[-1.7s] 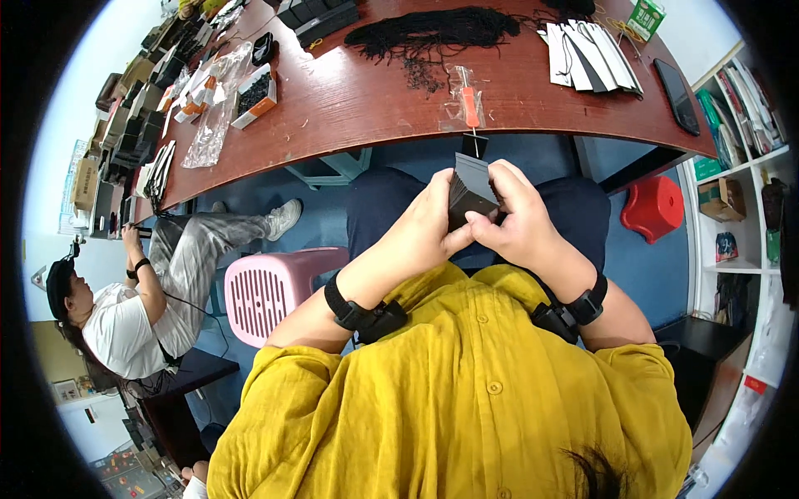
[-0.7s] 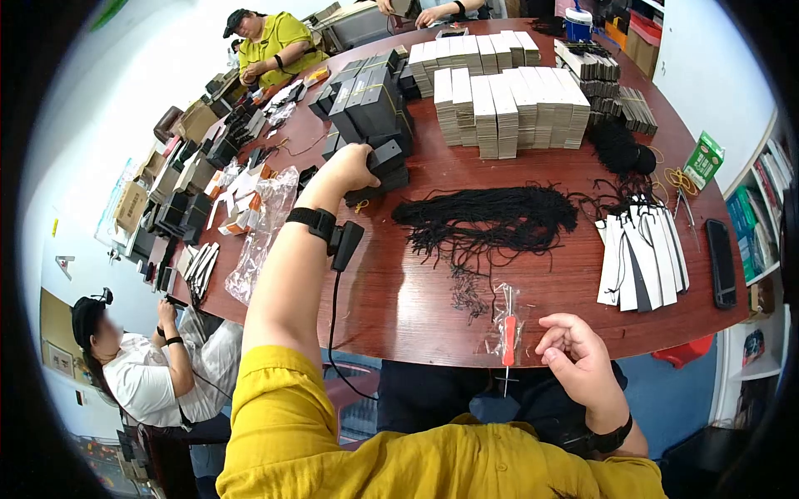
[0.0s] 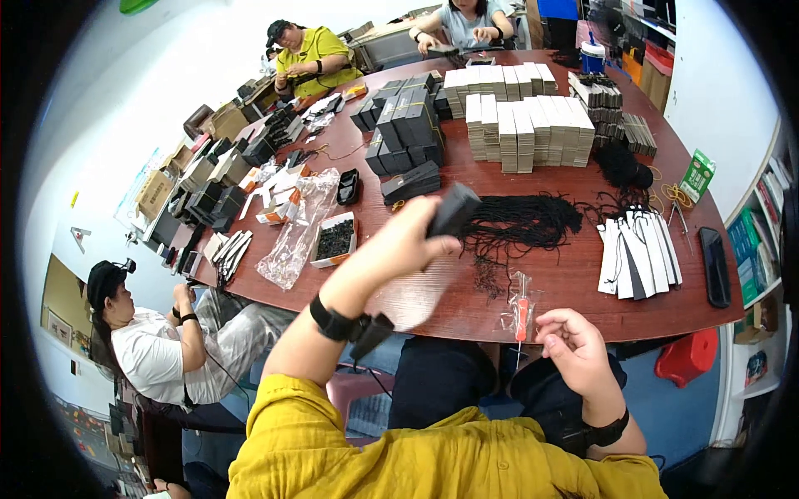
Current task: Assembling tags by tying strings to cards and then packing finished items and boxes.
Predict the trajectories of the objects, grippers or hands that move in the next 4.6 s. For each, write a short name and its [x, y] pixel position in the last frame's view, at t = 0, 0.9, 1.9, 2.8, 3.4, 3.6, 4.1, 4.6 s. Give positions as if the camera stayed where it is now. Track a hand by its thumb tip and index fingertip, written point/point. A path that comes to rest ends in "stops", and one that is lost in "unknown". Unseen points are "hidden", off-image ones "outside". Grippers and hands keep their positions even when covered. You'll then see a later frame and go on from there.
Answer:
stack of black cards: [452, 212] [421, 277] [530, 373] [520, 361] [520, 356] [522, 347] [520, 348] [516, 354]
left hand: [452, 246]/[446, 206] [444, 306]/[440, 275] [519, 398]/[512, 363] [515, 383]/[513, 357] [518, 380]/[515, 358] [523, 368]/[518, 348] [516, 364]/[506, 339] [478, 218]/[478, 218]
right hand: [542, 340]/[539, 318] [399, 298]/[400, 274] [513, 383]/[535, 357] [514, 379]/[520, 354] [517, 368]/[526, 346] [518, 358]/[533, 344] [518, 365]/[538, 350] [571, 374]/[576, 371]

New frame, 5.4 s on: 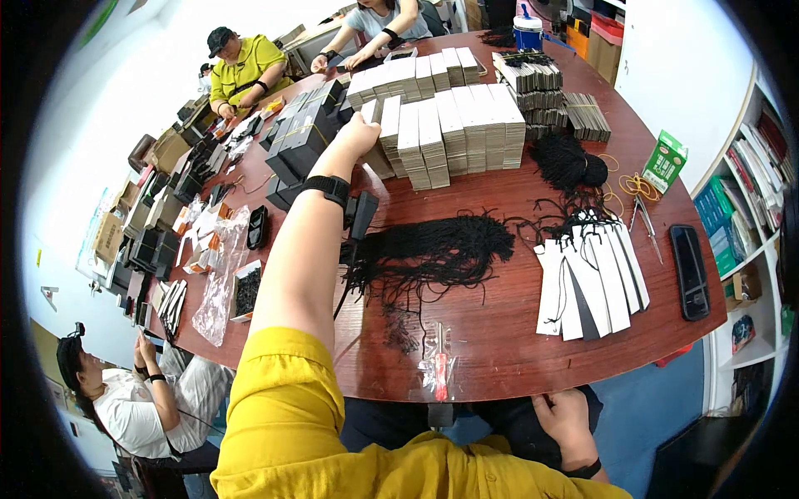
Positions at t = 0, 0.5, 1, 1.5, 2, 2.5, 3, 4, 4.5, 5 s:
tall stack of white cards: [376, 140] [320, 191] [287, 350] [308, 337] [307, 341] [302, 342] [295, 345] [304, 336] [307, 341] [316, 335]
yellow rubber band: hidden hidden hidden [291, 328] [296, 334] [286, 338] [292, 325] [316, 233] [317, 251] [317, 251]
left hand: [373, 124]/[364, 123] [302, 176]/[298, 158] [284, 343]/[271, 311] [298, 328]/[293, 321] [298, 327]/[295, 324] [290, 329]/[284, 330] [291, 306]/[293, 310] [316, 229]/[318, 234] [281, 320]/[271, 284] [286, 332]/[317, 312]
right hand: [536, 393]/[539, 388] [523, 411]/[529, 409] [309, 366]/[318, 310] [291, 310]/[302, 266] [283, 325]/[282, 285] [314, 350]/[318, 313] [317, 353]/[313, 322] [321, 345]/[322, 316] [283, 348]/[321, 294] [292, 320]/[315, 316]

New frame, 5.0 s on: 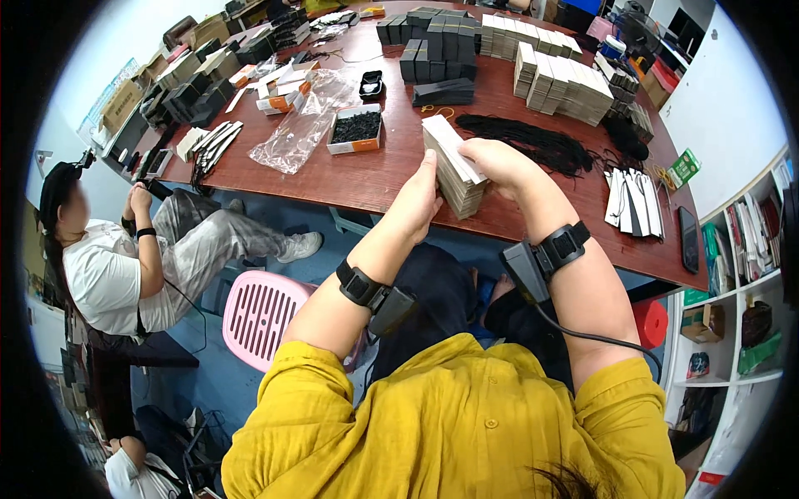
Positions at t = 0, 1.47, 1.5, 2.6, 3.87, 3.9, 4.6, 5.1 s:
tall stack of white cards: [453, 167] [427, 153] stops
medium stack of white cards: hidden hidden hidden [422, 115] [384, 143] stops
thin stack of white cards: hidden hidden hidden hidden hidden hidden [424, 137] [387, 140]
left hand: [436, 151]/[444, 156] [398, 186]/[407, 169] [394, 178]/[402, 163] [422, 134]/[392, 122] [387, 154]/[371, 132] [386, 153]/[370, 131] [427, 162]/[398, 140] [390, 156]/[368, 147]
right hand: [450, 141]/[448, 156] [453, 149]/[450, 139] [454, 148]/[451, 140] [508, 312]/[503, 305] [492, 320]/[487, 318] [492, 320]/[488, 318] [493, 324]/[488, 321] [494, 329]/[490, 326]

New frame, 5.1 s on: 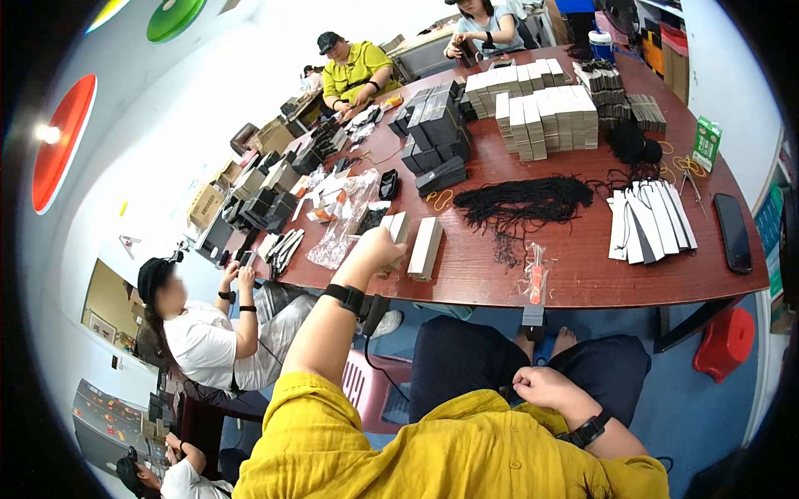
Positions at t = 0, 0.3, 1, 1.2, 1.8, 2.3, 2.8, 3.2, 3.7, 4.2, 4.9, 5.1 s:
bunch of white tags with black strings: [650, 221] [650, 221] [650, 221] [650, 221] [650, 221] [650, 221] [652, 219] [677, 179] [582, 209] [583, 218] [570, 208] [571, 217]
left hand: [403, 247]/[387, 242] [408, 255]/[396, 246] [420, 287]/[419, 230] [421, 296]/[442, 272] [418, 260]/[428, 241] [483, 339]/[490, 336] [583, 165]/[592, 167] [560, 173]/[579, 174] [579, 190]/[597, 190] [590, 206]/[604, 201] [577, 192]/[587, 198] [578, 196]/[584, 201]
right hand: [516, 387]/[517, 384] [514, 386]/[515, 382] [516, 385]/[519, 382] [516, 386]/[518, 385] [538, 383]/[538, 380] [666, 245]/[671, 239] [664, 226]/[676, 220] [670, 199]/[681, 191] [643, 228]/[660, 211] [657, 230]/[673, 224] [576, 229]/[598, 223] [647, 227]/[668, 217]

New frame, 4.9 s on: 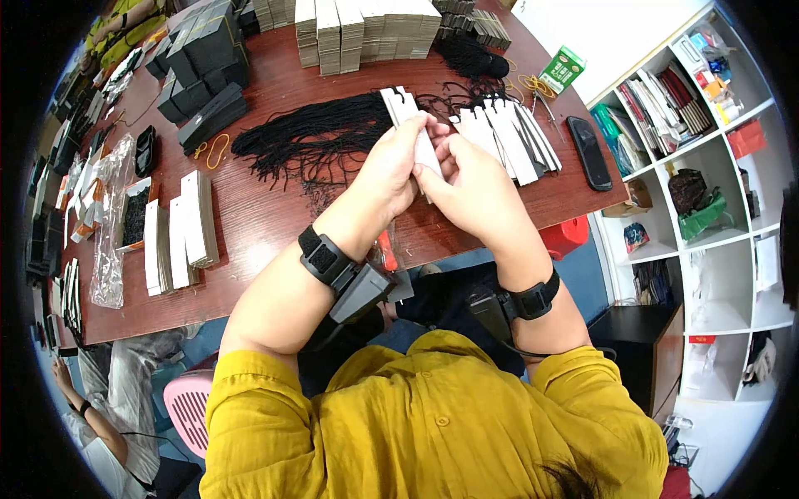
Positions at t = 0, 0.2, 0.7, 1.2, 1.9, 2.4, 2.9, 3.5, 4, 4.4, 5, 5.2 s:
bunch of white tags with black strings: [413, 135] [412, 146] [423, 149] [427, 151] [424, 147] [409, 144] [413, 144] [429, 148] [420, 143] [417, 146] [422, 149] [428, 154]
left hand: [423, 114]/[435, 120] [424, 118]/[429, 124] [443, 132]/[449, 128] [448, 140]/[456, 133] [444, 127]/[456, 129] [424, 111]/[428, 122] [430, 117]/[431, 123] [439, 118]/[457, 130] [416, 103]/[441, 115] [442, 123]/[437, 129] [445, 119]/[451, 127] [438, 121]/[457, 128]
right hand: [429, 163]/[452, 151] [508, 151]/[532, 141] [518, 142]/[533, 142] [500, 132]/[524, 131] [433, 155]/[451, 154] [474, 164]/[497, 154] [464, 163]/[491, 149] [440, 153]/[447, 155] [496, 138]/[519, 128] [480, 141]/[505, 139] [465, 129]/[457, 137] [440, 133]/[463, 104]

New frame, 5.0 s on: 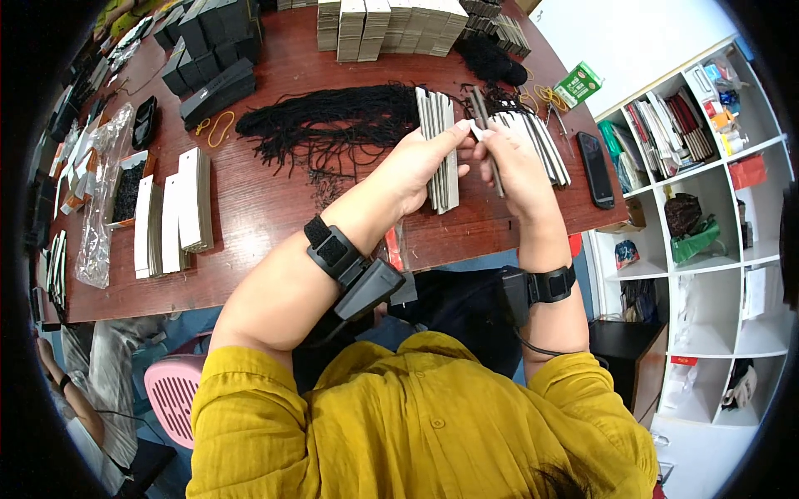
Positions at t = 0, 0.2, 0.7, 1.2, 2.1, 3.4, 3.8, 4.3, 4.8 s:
bunch of white tags with black strings: [438, 150] [443, 156] [426, 139] [430, 142] [436, 151] [438, 146] [433, 133] [335, 227] [288, 247]
left hand: [465, 122]/[469, 131] [458, 123]/[475, 132] [443, 104]/[447, 110] [453, 111]/[450, 115] [453, 116]/[467, 127] [456, 120]/[461, 121] [458, 112]/[459, 111] [366, 223]/[378, 201] [297, 226]/[323, 216]
right hand: [484, 134]/[474, 141] [459, 136]/[483, 108] [516, 141]/[538, 137] [518, 143]/[530, 136] [460, 113]/[461, 119] [465, 134]/[474, 134] [471, 158]/[472, 149] [380, 226]/[337, 212] [269, 192]/[250, 146]

